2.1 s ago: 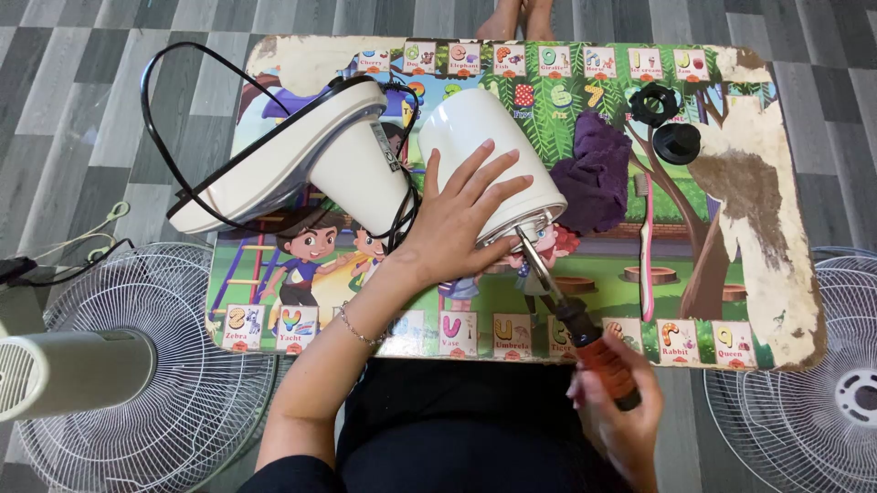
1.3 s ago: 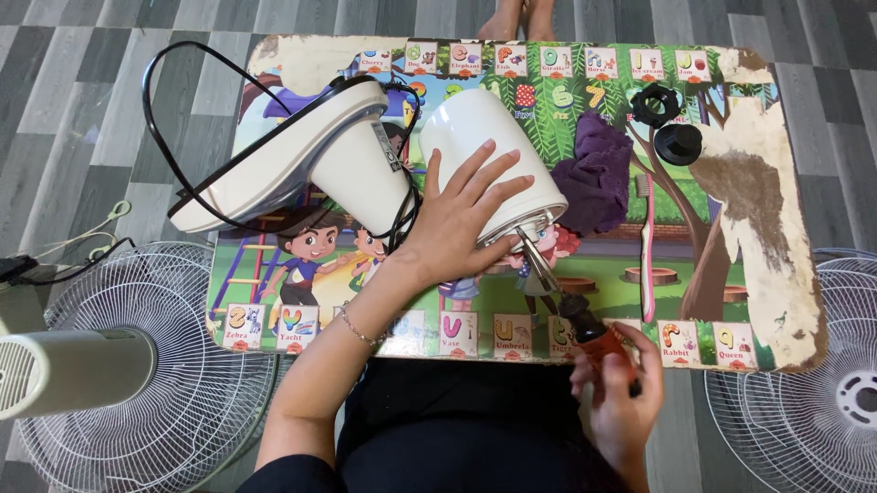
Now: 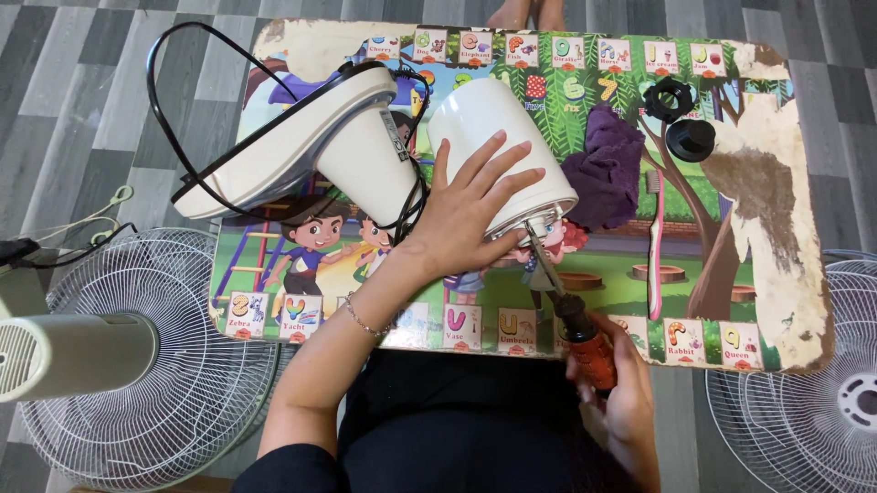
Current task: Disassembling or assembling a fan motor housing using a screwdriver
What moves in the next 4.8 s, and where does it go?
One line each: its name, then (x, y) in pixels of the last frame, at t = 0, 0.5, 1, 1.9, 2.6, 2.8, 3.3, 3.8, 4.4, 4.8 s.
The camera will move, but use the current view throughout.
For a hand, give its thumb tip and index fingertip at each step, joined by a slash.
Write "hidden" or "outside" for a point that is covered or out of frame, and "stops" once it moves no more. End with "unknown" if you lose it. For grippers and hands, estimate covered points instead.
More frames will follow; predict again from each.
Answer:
orange and black screwdriver: (575, 320) (594, 313) (582, 321) (582, 321) (579, 320) (589, 319) (599, 318) (579, 329) (595, 321) (599, 319)
right hand: (621, 336)/(585, 312) (586, 349)/(633, 334) (624, 377)/(642, 317) (576, 353)/(633, 343) (618, 359)/(604, 330) (590, 363)/(626, 343) (681, 360)/(647, 330) (598, 375)/(593, 334) (611, 371)/(625, 326) (640, 357)/(634, 329)

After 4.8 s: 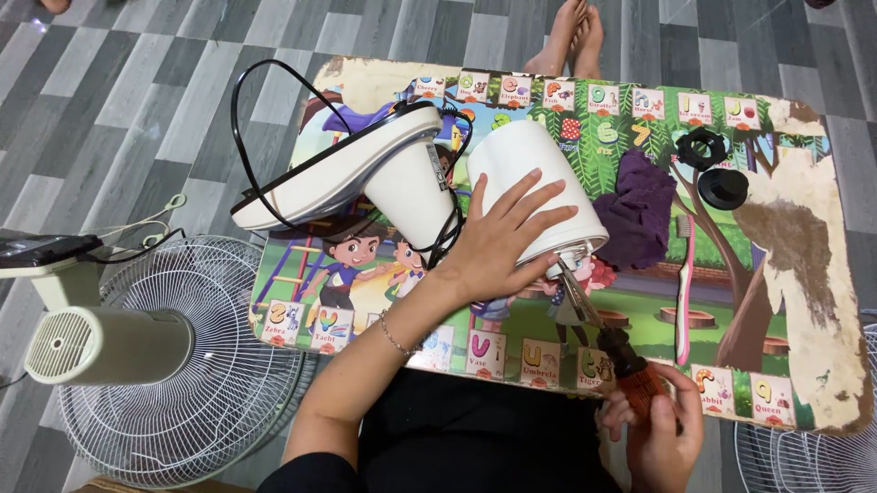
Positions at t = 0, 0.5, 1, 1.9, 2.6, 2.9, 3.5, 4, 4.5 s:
right hand: (661, 393)/(655, 365) (616, 405)/(641, 386) (664, 369)/(591, 370) (603, 392)/(630, 352) (605, 383)/(649, 378) (661, 399)/(667, 387) (641, 418)/(683, 400) (714, 412)/(736, 370) (660, 413)/(695, 377)

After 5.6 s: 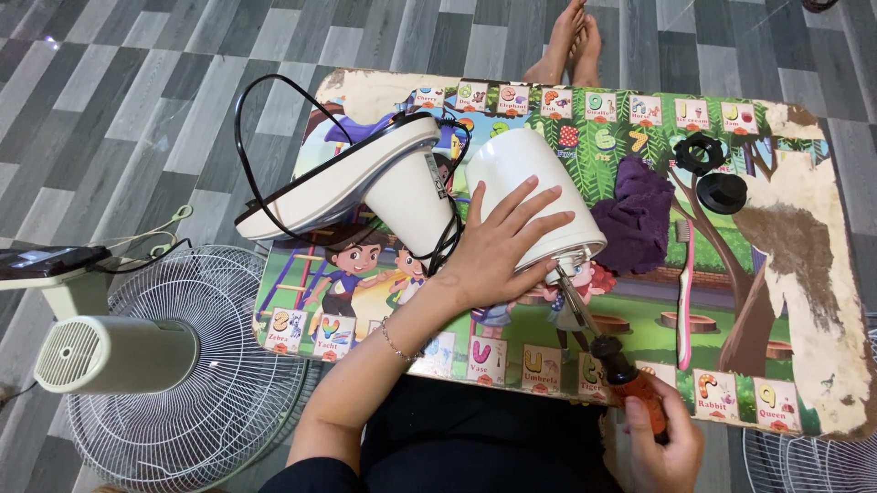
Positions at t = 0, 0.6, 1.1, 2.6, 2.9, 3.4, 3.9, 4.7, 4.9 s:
orange and black screwdriver: (612, 360) (619, 359) (618, 361) (611, 380) (626, 383) (713, 362) (697, 355) (697, 346) (675, 348)
left hand: (552, 264)/(568, 215) (556, 265)/(569, 216) (555, 266)/(568, 217) (562, 269)/(567, 262) (562, 291)/(549, 281) (628, 314)/(633, 299) (634, 310)/(632, 315) (648, 372)/(630, 368) (567, 324)/(558, 321)
right hand: (632, 407)/(641, 380) (625, 404)/(654, 374) (607, 401)/(650, 384) (608, 423)/(628, 403) (619, 425)/(646, 404) (697, 394)/(735, 388) (672, 383)/(717, 388) (684, 376)/(718, 379) (667, 376)/(699, 369)

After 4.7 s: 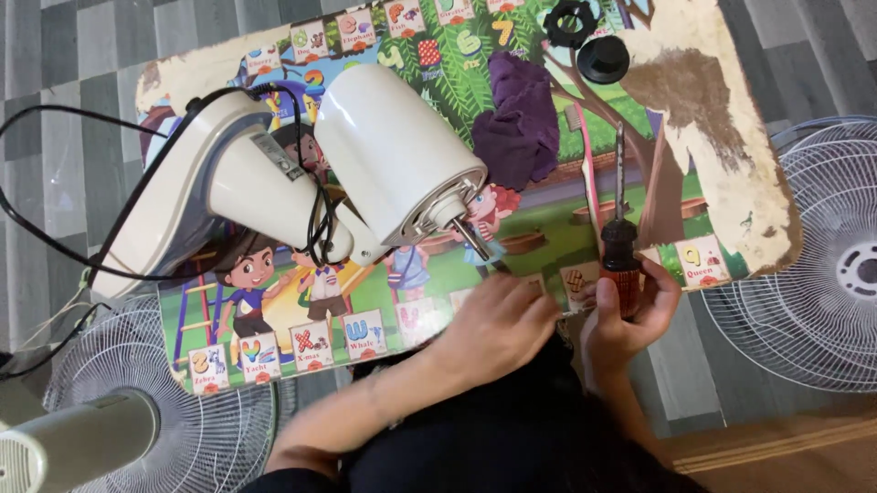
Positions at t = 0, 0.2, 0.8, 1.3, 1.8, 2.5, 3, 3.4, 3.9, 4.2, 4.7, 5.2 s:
orange and black screwdriver: (619, 246) (599, 255) (544, 277) (545, 280) (542, 284) (537, 290) (539, 284) (542, 280) (542, 281) (541, 282) (539, 284) (547, 279)
left hand: (558, 307)/(544, 306) (464, 287)/(456, 285) (409, 245)/(390, 205) (410, 247)/(390, 209) (409, 248)/(389, 210) (407, 252)/(384, 211) (404, 250)/(375, 213) (406, 252)/(375, 212) (422, 320)/(435, 321) (518, 349)/(528, 333) (543, 310)/(554, 296) (538, 311)/(533, 264)
right hand: (612, 283)/(648, 272) (597, 288)/(628, 269) (556, 317)/(577, 285) (557, 322)/(581, 289) (553, 324)/(575, 291) (538, 330)/(566, 304) (557, 315)/(583, 286) (553, 312)/(572, 288) (548, 311)/(555, 300) (567, 324)/(577, 307) (601, 329)/(602, 293) (582, 327)/(591, 293)

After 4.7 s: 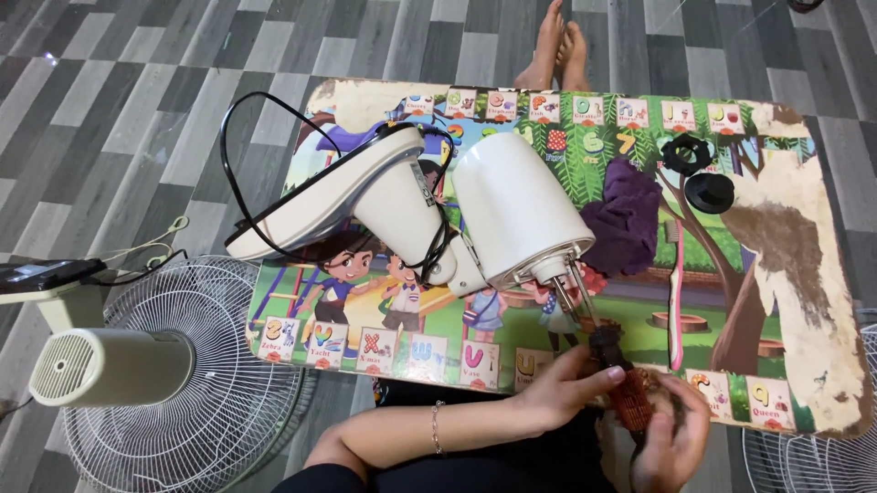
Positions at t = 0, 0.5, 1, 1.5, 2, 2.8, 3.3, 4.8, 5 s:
left hand: (613, 374)/(621, 366) (613, 370)/(611, 331) (618, 350)/(617, 328) (617, 355)/(615, 332) (608, 339)/(605, 323) (607, 340)/(600, 320) (603, 340)/(597, 322) (614, 349)/(608, 331) (610, 349)/(606, 329)
right hand: (662, 412)/(666, 380) (640, 405)/(655, 377) (622, 399)/(629, 399) (635, 409)/(648, 376) (626, 405)/(637, 379) (631, 393)/(634, 382) (669, 409)/(648, 364) (624, 406)/(650, 388) (650, 406)/(642, 366)

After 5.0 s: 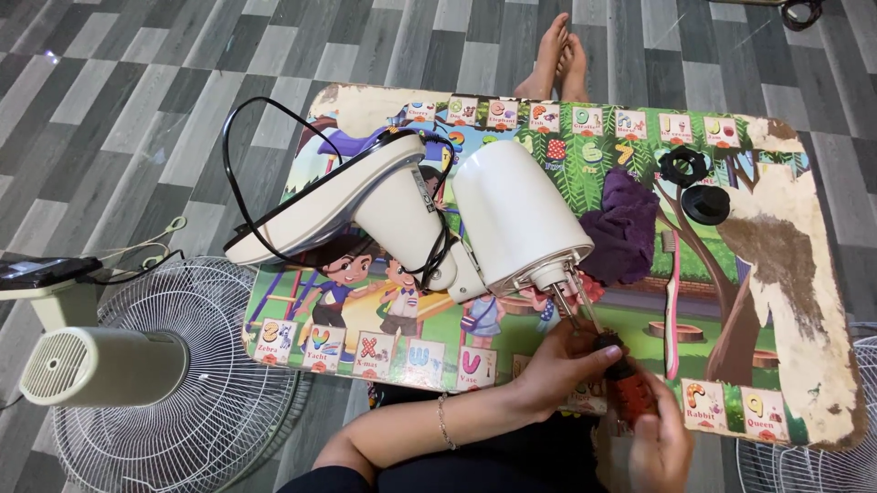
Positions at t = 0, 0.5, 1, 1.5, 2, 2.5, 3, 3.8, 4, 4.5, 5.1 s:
left hand: (609, 353)/(604, 334) (615, 362)/(613, 338) (613, 361)/(613, 339) (610, 351)/(612, 337) (611, 348)/(619, 334) (611, 351)/(615, 336) (608, 348)/(605, 334) (595, 327)/(606, 320) (594, 323)/(605, 316) (575, 284)/(593, 285) (567, 277)/(582, 281)
right hand: (648, 410)/(639, 371) (617, 410)/(654, 391) (633, 414)/(643, 377) (640, 418)/(663, 371) (623, 414)/(650, 389) (643, 403)/(649, 381) (618, 404)/(674, 378) (617, 422)/(639, 381) (604, 421)/(637, 385) (639, 411)/(640, 386) (666, 426)/(653, 399)

